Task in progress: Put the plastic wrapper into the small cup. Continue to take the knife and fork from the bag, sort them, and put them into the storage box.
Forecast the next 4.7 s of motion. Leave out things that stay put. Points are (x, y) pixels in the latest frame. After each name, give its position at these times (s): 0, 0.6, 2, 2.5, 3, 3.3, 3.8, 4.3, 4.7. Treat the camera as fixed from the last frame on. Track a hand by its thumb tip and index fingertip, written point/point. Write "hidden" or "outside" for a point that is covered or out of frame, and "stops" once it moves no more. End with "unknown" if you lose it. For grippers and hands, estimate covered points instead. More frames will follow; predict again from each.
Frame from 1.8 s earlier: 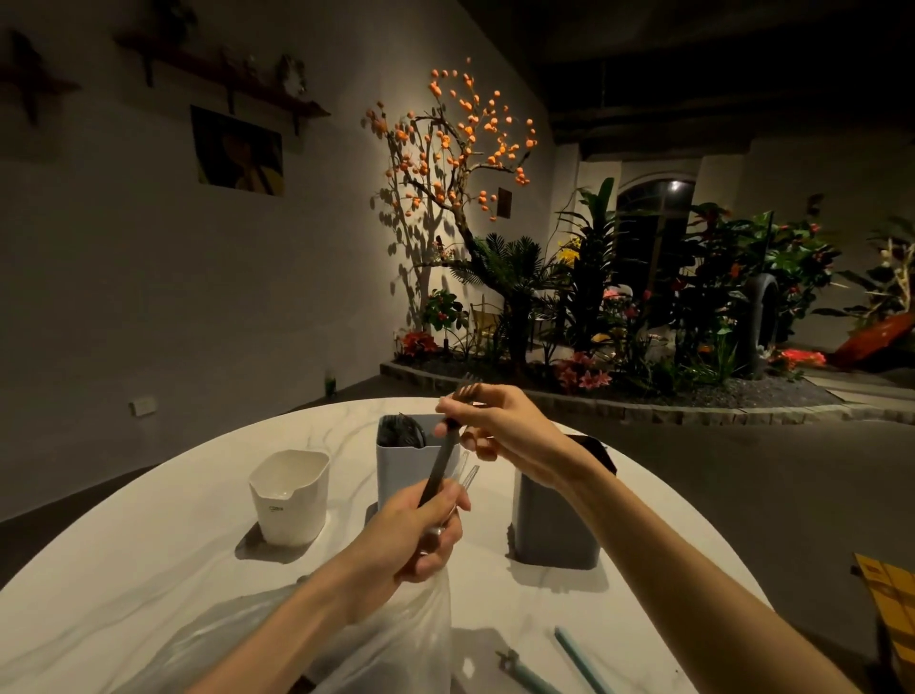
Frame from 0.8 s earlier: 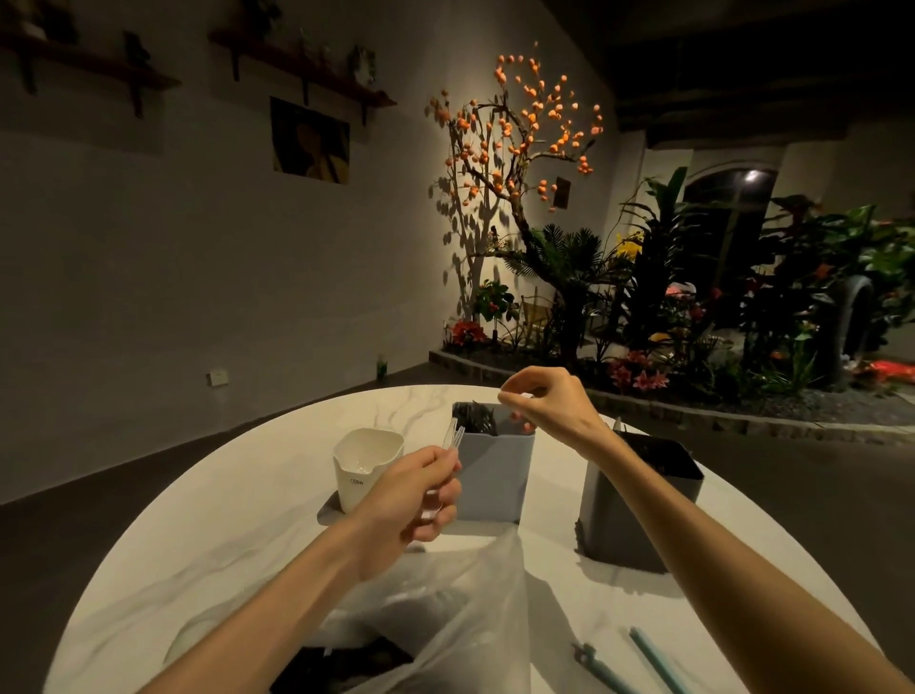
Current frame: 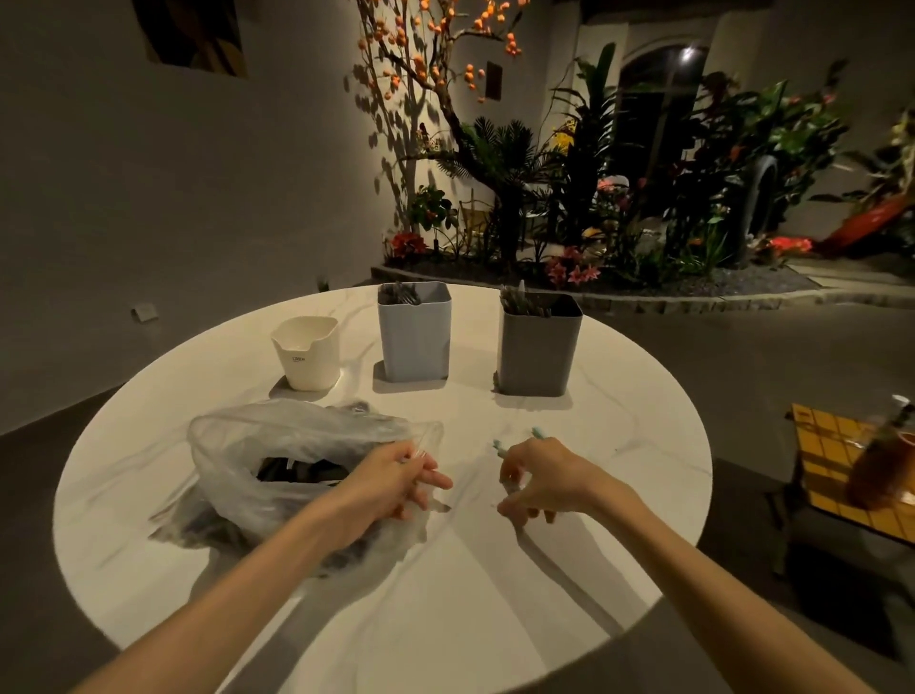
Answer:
clear plastic spoons: (417, 458) (449, 414) (428, 384) (396, 307) (320, 281) (297, 293) (293, 297) (304, 323) hidden
small clear plastic spoon: hidden (523, 415) (466, 366) (399, 309) (320, 281) (297, 293) (293, 297) (304, 323) hidden
left hand: (422, 460)/(433, 472) (455, 410)/(470, 431) (453, 364)/(462, 374) (416, 315)/(430, 318) (327, 294)/(340, 298) (289, 302)/(307, 300) (275, 312)/(283, 297) (256, 322)/(272, 306) (240, 297)/(259, 286)
right hand: (499, 503)/(506, 485) (501, 372)/(495, 373) (483, 352)/(480, 358) (431, 336)/(418, 345) (299, 273)/(314, 265) (277, 265)/(289, 272) (278, 273)/(296, 289) (282, 324)/(305, 316) (278, 300)/(292, 302)

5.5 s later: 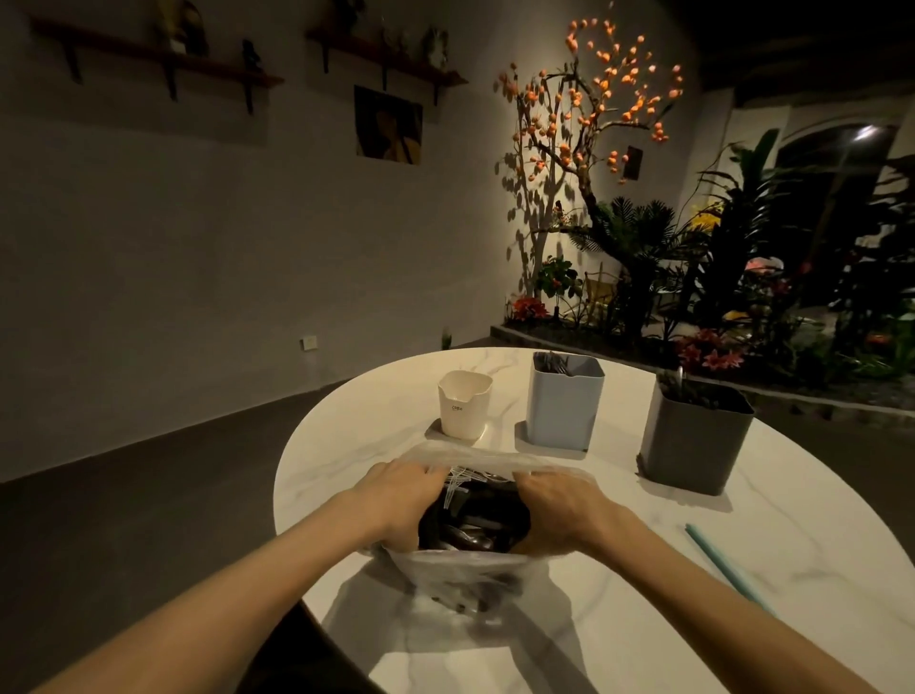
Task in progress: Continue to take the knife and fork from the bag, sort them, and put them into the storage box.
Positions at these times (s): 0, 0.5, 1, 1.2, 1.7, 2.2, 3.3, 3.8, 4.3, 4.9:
translucent plastic bag of cutlery: (469, 532) (468, 536) (471, 530) (468, 527) (459, 530) (458, 523) (457, 538) (473, 531) (488, 514) (488, 514)
bunch of dark plastic knives: hidden hidden hidden hidden hidden hidden hidden (493, 439) (570, 361) (587, 462)
bunch of dark plastic forks: hidden hidden hidden hidden hidden hidden hidden (507, 450) (577, 375) (588, 452)
bunch of clear plastic spoons: hidden hidden hidden hidden hidden hidden hidden hidden (579, 340) (598, 455)
left hand: (419, 543)/(440, 483) (437, 497)/(463, 461) (434, 453)/(459, 431) (440, 454)/(458, 422) (440, 457)/(456, 426) (442, 456)/(463, 437) (441, 434)/(460, 425) (458, 391)/(471, 393) (466, 346)/(490, 362) (639, 458)/(632, 479)
right hand: (502, 540)/(510, 493) (443, 567)/(447, 499) (451, 542)/(422, 465) (437, 522)/(418, 472) (433, 516)/(423, 482) (439, 517)/(423, 467) (454, 487)/(449, 481) (513, 430)/(502, 428) (615, 374)/(592, 359) (610, 483)/(595, 470)

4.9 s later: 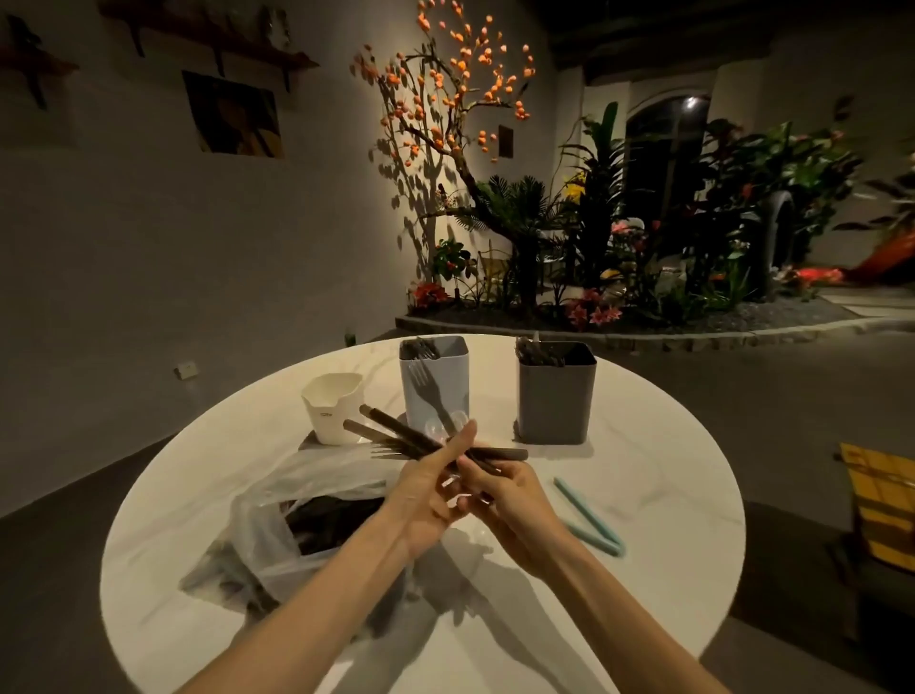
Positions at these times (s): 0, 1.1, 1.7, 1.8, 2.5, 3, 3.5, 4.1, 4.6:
bunch of dark plastic knives: (436, 446) (405, 492) (401, 491) (402, 492) (399, 492) (401, 491) (403, 489) (403, 484) (389, 477)
bunch of dark plastic forks: (436, 436) (393, 492) (391, 492) (393, 493) (390, 493) (389, 492) (392, 492) (391, 488) (378, 482)
bunch of clear plastic spoons: (446, 436) (422, 498) (423, 500) (426, 498) (438, 496) (485, 458) (490, 445) (442, 478) (455, 470)
left hand: (480, 432)/(485, 452) (439, 484)/(444, 489) (437, 486)/(445, 471) (440, 483)/(447, 465) (435, 495)/(445, 479) (428, 483)/(447, 470) (438, 479)/(451, 462) (429, 464)/(450, 456) (415, 456)/(434, 465)
right hand: (459, 462)/(446, 453) (464, 515)/(490, 518) (460, 445)/(454, 450) (460, 436)/(452, 447) (419, 470)/(430, 497) (472, 438)/(464, 462) (465, 424)/(459, 451) (408, 488)/(419, 509) (438, 464)/(444, 494)

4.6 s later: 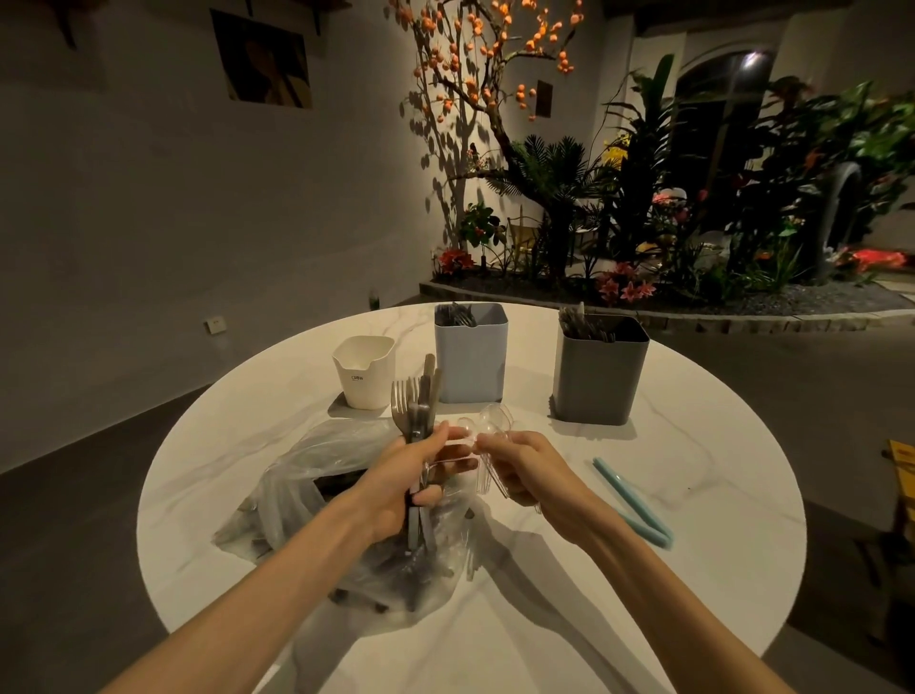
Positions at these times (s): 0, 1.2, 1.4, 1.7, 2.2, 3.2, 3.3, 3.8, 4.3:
bunch of dark plastic knives: (423, 446) (429, 453) (431, 456) (419, 435) (293, 354) (293, 370) (294, 371) (298, 345) (383, 359)
bunch of dark plastic forks: (412, 451) (420, 456) (420, 459) (408, 437) (287, 360) (287, 373) (288, 374) (295, 350) (380, 359)
bunch of clear plastic spoons: (495, 444) (485, 464) (493, 464) (485, 454) (403, 309) (355, 342) hidden hidden hidden
left hand: (452, 426)/(470, 437) (474, 426)/(463, 470) (469, 429)/(475, 456) (455, 419)/(467, 429) (317, 329)/(333, 331) (309, 349)/(320, 349) (311, 350)/(320, 350) (307, 325)/(327, 323) (404, 339)/(427, 344)
right hand: (476, 437)/(482, 468) (462, 449)/(447, 487) (466, 446)/(448, 477) (458, 446)/(440, 465) (350, 302)/(385, 321) (321, 309)/(332, 320) (324, 310)/(333, 321) (327, 280)/(338, 296) (392, 308)/(383, 309)

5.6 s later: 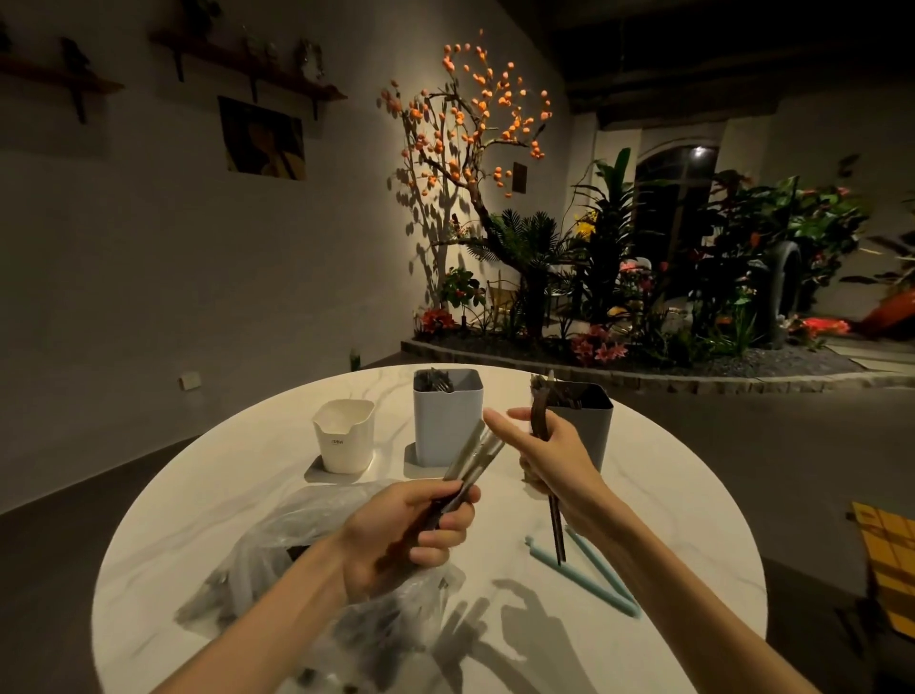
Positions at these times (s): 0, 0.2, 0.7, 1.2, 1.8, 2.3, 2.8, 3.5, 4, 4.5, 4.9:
bunch of dark plastic knives: (457, 479) (451, 507) (425, 452) (443, 489) (451, 532) (431, 427) (377, 405) (393, 395) (529, 411) (549, 404) (556, 406)
bunch of dark plastic forks: (548, 465) (531, 488) (505, 517) (540, 509) (532, 530) (518, 388) (472, 325) (444, 381) stops
left hand: (463, 486)/(476, 502) (472, 481)/(497, 511) (462, 419)/(492, 435) (478, 462)/(465, 506) (492, 506)/(495, 543) (474, 415)/(457, 435) (415, 396)/(399, 413) (431, 398)/(414, 402) (569, 414)/(552, 434) (573, 428)/(569, 435) (521, 369)/(547, 378)
right hand: (488, 410)/(498, 423) (474, 433)/(490, 464) (485, 438)/(480, 466) (504, 444)/(487, 466) (499, 482)/(495, 522) (483, 350)/(503, 383) (448, 297)/(455, 316) (415, 317)/(408, 324) (534, 288)/(545, 321) (575, 288)/(579, 325) (528, 342)/(515, 366)

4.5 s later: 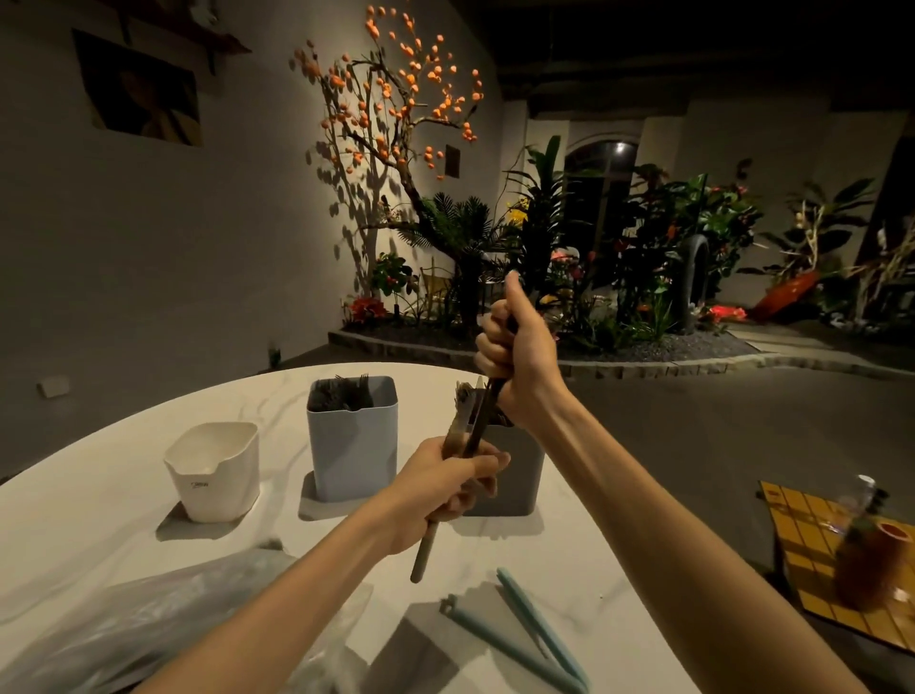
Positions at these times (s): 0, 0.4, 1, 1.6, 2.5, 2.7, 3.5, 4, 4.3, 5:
translucent plastic bag of cutlery: (164, 630) (164, 630) (164, 630) (164, 630) (164, 630) (164, 630) outside outside outside outside
bunch of dark plastic knives: (472, 436) (482, 438) (501, 412) (539, 333) (503, 401) (503, 401) hidden hidden hidden hidden
left hand: (504, 460)/(499, 468) (437, 385)/(472, 395) (461, 411)/(483, 417) (478, 420)/(490, 428) (439, 436)/(455, 438) (404, 437)/(421, 440) outside/(177, 627) outside/(185, 614) (119, 619)/(176, 547) (119, 624)/(179, 556)
right hand: (504, 280)/(510, 328) (446, 350)/(431, 381) (474, 330)/(459, 358) (544, 268)/(535, 298) (483, 319)/(484, 336) (446, 330)/(449, 351) outside/(212, 662) outside/(187, 675) outside/(151, 646) outside/(157, 676)

